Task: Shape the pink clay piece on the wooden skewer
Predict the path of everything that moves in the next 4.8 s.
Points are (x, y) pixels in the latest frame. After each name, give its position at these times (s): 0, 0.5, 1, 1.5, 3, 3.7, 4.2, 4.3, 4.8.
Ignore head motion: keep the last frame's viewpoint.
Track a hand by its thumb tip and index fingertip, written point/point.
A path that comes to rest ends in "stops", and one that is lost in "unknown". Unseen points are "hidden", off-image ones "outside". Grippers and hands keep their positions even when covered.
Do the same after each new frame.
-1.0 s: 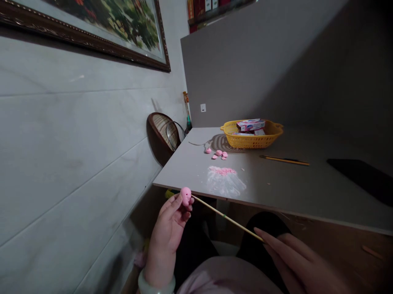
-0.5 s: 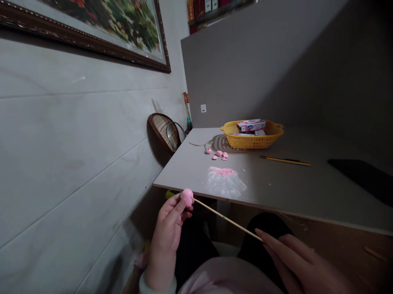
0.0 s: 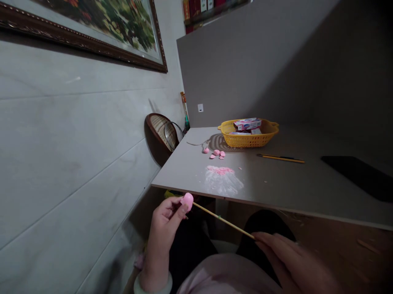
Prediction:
wooden skewer: (233, 226) (228, 223) (230, 221) (230, 220) (224, 230) (230, 220) (229, 221) (231, 219) (228, 224)
right hand: (257, 247)/(249, 241) (244, 234)/(242, 239) (246, 233)/(241, 230) (244, 231)/(241, 230) (234, 235)/(241, 257) (245, 231)/(242, 233) (242, 233)/(240, 238) (245, 232)/(242, 236) (238, 235)/(238, 242)

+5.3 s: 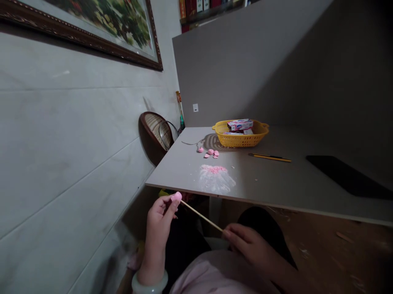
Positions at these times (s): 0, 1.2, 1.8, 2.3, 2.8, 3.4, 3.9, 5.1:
wooden skewer: (211, 223) (221, 219) (220, 218) (221, 221) (218, 221) (219, 221) (216, 224) (224, 220)
right hand: (224, 233)/(225, 244) (235, 229)/(232, 232) (233, 232)/(230, 233) (232, 234)/(231, 236) (229, 231)/(229, 241) (230, 232)/(230, 231) (227, 234)/(230, 243) (254, 244)/(239, 229)

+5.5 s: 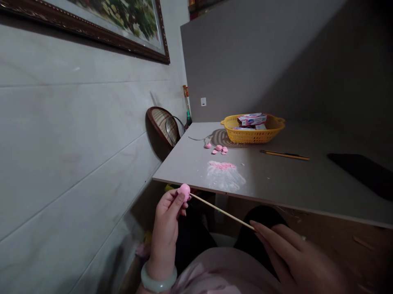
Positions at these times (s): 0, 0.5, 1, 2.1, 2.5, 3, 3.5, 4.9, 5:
wooden skewer: (232, 216) (224, 221) (225, 220) (225, 218) (227, 216) (228, 213) (227, 215) (225, 231) (223, 224)
right hand: (262, 245)/(247, 227) (239, 233)/(242, 250) (239, 233)/(245, 248) (242, 232)/(245, 246) (245, 227)/(242, 229) (246, 228)/(244, 233) (245, 229)/(241, 230) (236, 234)/(244, 259) (236, 232)/(238, 246)

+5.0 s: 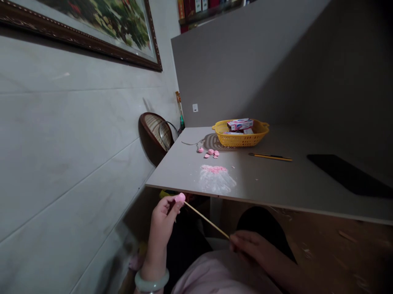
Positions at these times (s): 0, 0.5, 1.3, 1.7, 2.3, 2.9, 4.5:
pink clay ball: (181, 198) (182, 200) (174, 198) (175, 198) (177, 204) (182, 200) (190, 202)
wooden skewer: (216, 228) (219, 233) (222, 223) (222, 222) (212, 230) (218, 229) (227, 240)
left hand: (183, 201)/(181, 200) (184, 203)/(182, 202) (173, 197)/(174, 201) (175, 197)/(176, 200) (179, 205)/(177, 204) (184, 203)/(182, 202) (189, 203)/(187, 199)
right hand: (229, 235)/(231, 250) (230, 238)/(239, 259) (253, 252)/(237, 236) (252, 249)/(238, 233) (223, 235)/(228, 248) (231, 240)/(237, 259) (247, 245)/(252, 268)

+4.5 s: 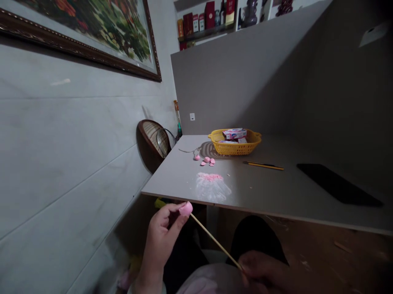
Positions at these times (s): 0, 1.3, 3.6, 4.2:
pink clay ball: (186, 209) (181, 205) (173, 205) (177, 205)
wooden skewer: (222, 248) (228, 229) (219, 226) (220, 231)
left hand: (185, 209)/(183, 206) (183, 205)/(182, 206) (174, 205)/(174, 205) (179, 207)/(178, 208)
right hand: (242, 254)/(248, 277) (247, 243)/(244, 242) (248, 248)/(239, 241) (236, 240)/(239, 253)

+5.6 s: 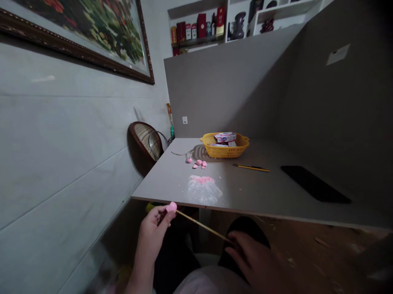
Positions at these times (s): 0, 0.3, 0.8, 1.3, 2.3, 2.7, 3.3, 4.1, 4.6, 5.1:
pink clay ball: (172, 208) (177, 214) (171, 212) (173, 212) (149, 206) (161, 209) (167, 213) stops
wooden skewer: (211, 230) (215, 244) (210, 237) (213, 236) (220, 238) hidden hidden (210, 234) stops
left hand: (173, 210)/(172, 210) (177, 216)/(176, 215) (172, 216)/(171, 215) (173, 215)/(173, 216) (155, 208)/(155, 210) (160, 210)/(160, 221) (167, 214)/(166, 214) (167, 215)/(166, 216) (172, 217)/(170, 216) (171, 215)/(169, 214)
right hand: (228, 249)/(228, 252) (232, 264)/(239, 282) (227, 254)/(233, 271) (226, 250)/(230, 262) (243, 259)/(249, 278) unknown

